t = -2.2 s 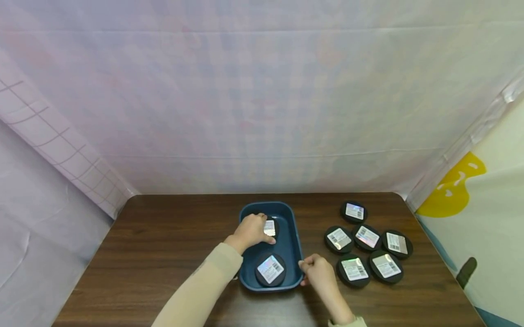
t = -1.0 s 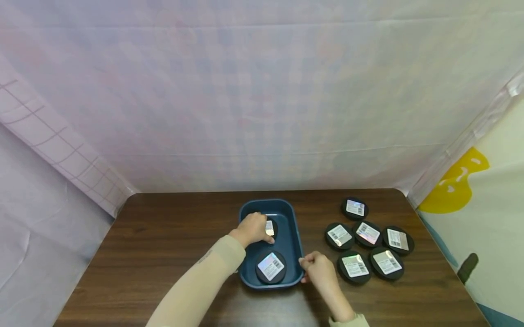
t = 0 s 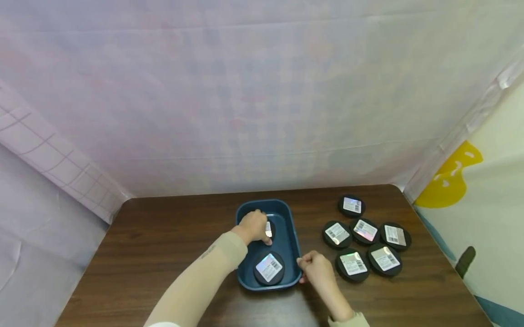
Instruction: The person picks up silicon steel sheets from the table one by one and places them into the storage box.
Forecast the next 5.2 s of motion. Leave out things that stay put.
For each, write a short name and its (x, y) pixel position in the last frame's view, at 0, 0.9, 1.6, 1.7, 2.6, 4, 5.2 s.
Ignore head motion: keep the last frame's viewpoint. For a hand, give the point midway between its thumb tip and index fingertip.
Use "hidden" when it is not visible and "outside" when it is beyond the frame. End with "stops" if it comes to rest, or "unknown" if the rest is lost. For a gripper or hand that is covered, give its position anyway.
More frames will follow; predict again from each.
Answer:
left hand: (265, 236) (266, 237) (264, 235) (264, 234) (264, 231) (254, 232) (238, 235)

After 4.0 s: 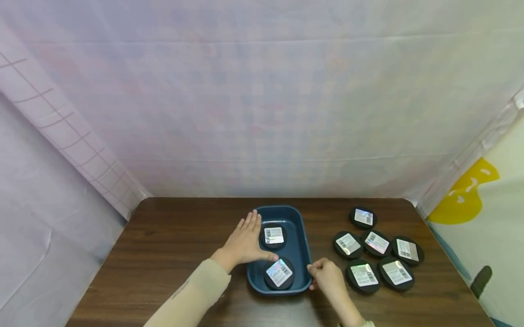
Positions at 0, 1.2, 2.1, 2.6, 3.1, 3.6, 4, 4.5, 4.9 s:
left hand: (266, 235) (250, 237) (247, 247) stops
right hand: (309, 267) (308, 268) (308, 267) (308, 267) (307, 265) (306, 272) (310, 277) (322, 279) (336, 278)

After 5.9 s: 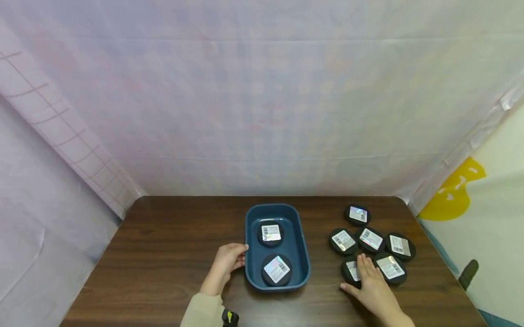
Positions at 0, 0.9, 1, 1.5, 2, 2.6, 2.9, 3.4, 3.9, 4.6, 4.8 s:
black round disc with white label: (357, 271) (357, 271) (357, 271) (355, 271) (355, 270) (354, 270) (353, 269) (352, 268) (348, 267) (342, 261) (338, 259)
right hand: (348, 270) (346, 268) (345, 268) (345, 268) (345, 268) (344, 267) (344, 267) (343, 268) (340, 265) (332, 259) (329, 257)

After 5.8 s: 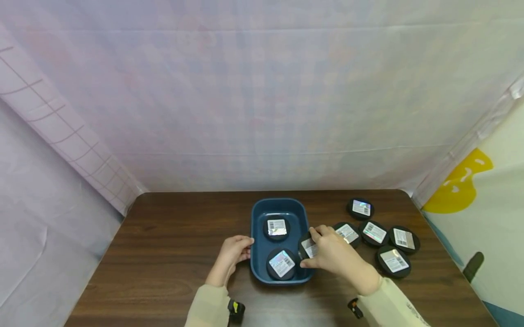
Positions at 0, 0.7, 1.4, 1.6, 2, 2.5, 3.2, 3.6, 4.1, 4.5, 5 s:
black round disc with white label: (313, 248) (294, 251) (289, 256) (285, 259) (282, 260) stops
right hand: (304, 245) (286, 249) (280, 254) (277, 257) (274, 259) (272, 261) (272, 263) (272, 263) (271, 262) (271, 261) (270, 256)

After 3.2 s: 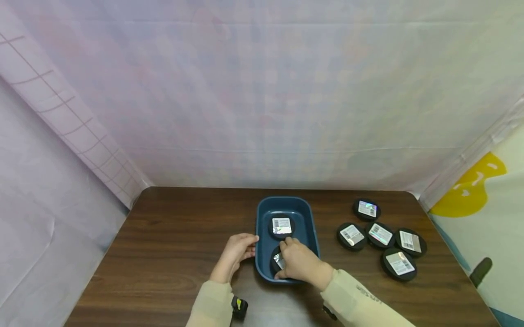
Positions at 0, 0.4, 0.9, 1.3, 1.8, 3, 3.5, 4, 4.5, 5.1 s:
right hand: (276, 261) (276, 262) (276, 261) (276, 259) (274, 255) (285, 248) (293, 248) unknown

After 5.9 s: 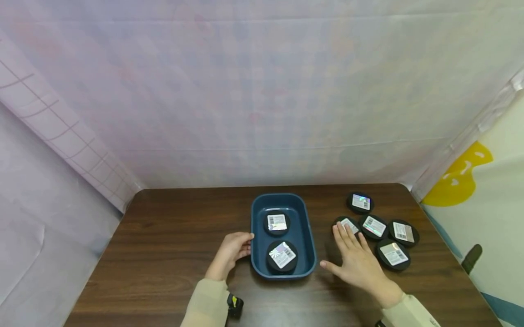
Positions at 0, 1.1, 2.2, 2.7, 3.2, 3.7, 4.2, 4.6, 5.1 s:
right hand: (325, 244) (342, 250) (360, 247) (365, 244) (372, 244) (379, 242) (382, 239) (384, 243) (384, 247)

